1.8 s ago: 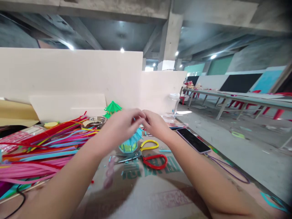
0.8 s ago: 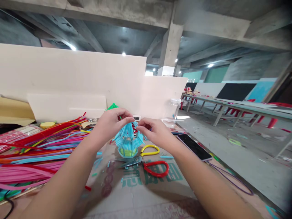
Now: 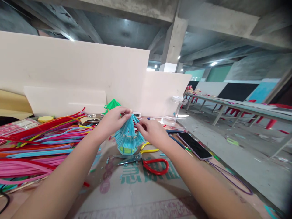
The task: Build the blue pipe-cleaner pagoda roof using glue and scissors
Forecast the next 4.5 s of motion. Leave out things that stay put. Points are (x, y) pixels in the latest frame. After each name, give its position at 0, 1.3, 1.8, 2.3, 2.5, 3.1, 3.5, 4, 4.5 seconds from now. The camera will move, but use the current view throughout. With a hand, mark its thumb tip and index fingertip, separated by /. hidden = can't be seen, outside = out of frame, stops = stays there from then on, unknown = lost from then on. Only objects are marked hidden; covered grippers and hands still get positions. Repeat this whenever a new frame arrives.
blue pipe-cleaner pagoda: (129, 136) (129, 136) (128, 137) (124, 134) stops
left hand: (131, 115)/(132, 114) (132, 114)/(133, 115) (133, 117)/(131, 116) (127, 113)/(127, 114) stops
right hand: (137, 124)/(138, 130) (136, 125)/(137, 131) (135, 127)/(134, 131) (134, 133)/(137, 141) (130, 134)/(135, 141) (126, 134)/(129, 140) (127, 128)/(127, 138) (127, 131)/(130, 138) (128, 131)/(129, 139)

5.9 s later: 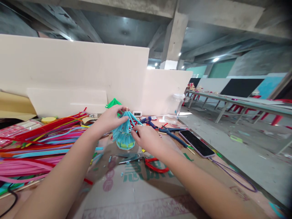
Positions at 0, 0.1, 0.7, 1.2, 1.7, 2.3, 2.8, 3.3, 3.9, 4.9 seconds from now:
dark blue-handled cutting pliers: (172, 133) (172, 133) (172, 133) (172, 133) (162, 128) (134, 118) (126, 117) (128, 117) stops
left hand: (127, 117)/(129, 112) (127, 117)/(129, 112) (128, 116)/(127, 112) (128, 116)/(127, 112) (127, 112)/(127, 114) (128, 113)/(129, 115) (131, 115)/(132, 117) stops
right hand: (132, 131)/(134, 136) (132, 130)/(134, 134) (138, 127)/(139, 133) (149, 136)/(150, 139) (154, 136)/(153, 137) (142, 120)/(142, 115) (136, 126)/(138, 122) (136, 125)/(138, 122) (138, 124)/(138, 121) (138, 123)/(139, 121)

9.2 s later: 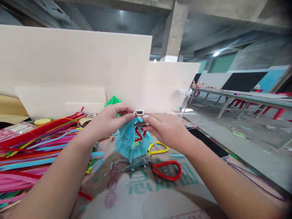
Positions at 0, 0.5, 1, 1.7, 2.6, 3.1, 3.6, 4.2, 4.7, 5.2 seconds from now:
dark blue-handled cutting pliers: (143, 125) (144, 124) (144, 124) (145, 124) (147, 124) (140, 132) (140, 129) (142, 129) (144, 127) (144, 123)
right hand: (144, 127)/(144, 122) (143, 127)/(143, 123) (145, 128)/(145, 123) (147, 126)/(145, 121) (147, 126)/(147, 121) (143, 132)/(146, 131) (144, 128)/(146, 127) (145, 128)/(145, 127) (145, 127)/(145, 125) (148, 122)/(147, 120)

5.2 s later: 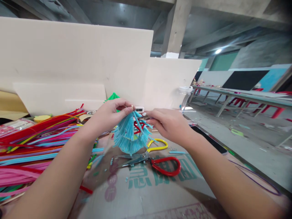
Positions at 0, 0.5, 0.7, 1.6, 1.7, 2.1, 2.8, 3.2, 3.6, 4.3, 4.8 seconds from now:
blue pipe-cleaner pagoda: (131, 134) (130, 132) (130, 133) (128, 134) stops
dark blue-handled cutting pliers: (145, 118) (159, 127) (181, 130) stops
left hand: (135, 108)/(134, 111) (132, 110)/(128, 109) (131, 109)/(129, 109) (134, 109)/(133, 112) (133, 108)/(131, 113) (129, 104)/(127, 107) (131, 105)/(131, 109) (133, 108)/(131, 108) (137, 115)/(136, 112) (118, 95)/(118, 104) (137, 110)/(134, 115)
right hand: (148, 119)/(147, 117) (160, 130)/(158, 128) (152, 132)/(155, 132) (136, 122)/(136, 131) (137, 122)/(136, 131) (135, 129)/(138, 138) (139, 134)/(141, 143) (137, 134)/(139, 144) (141, 132)/(145, 142) (141, 133)/(145, 144) (139, 131)/(142, 142)

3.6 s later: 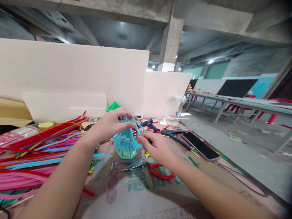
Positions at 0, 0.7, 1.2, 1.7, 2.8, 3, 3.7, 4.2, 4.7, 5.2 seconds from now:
short light blue pipe-cleaner piece: (136, 127) (136, 127) (137, 126) (148, 145) (134, 127) (135, 127) (136, 132) (135, 134) (135, 135) (135, 132)
left hand: (136, 123)/(135, 121) (120, 106)/(120, 113) (135, 119)/(133, 122) (140, 128)/(139, 131) (127, 110)/(126, 110) (130, 116)/(130, 115) (136, 123)/(132, 119) stops
right hand: (139, 137)/(143, 147) (139, 139)/(142, 148) (137, 137)/(140, 146) (147, 139)/(135, 136) (138, 137)/(140, 143) (137, 138)/(139, 144) (136, 139)/(137, 145) (136, 140)/(136, 146) (136, 142)/(136, 147) (136, 139)/(136, 145)

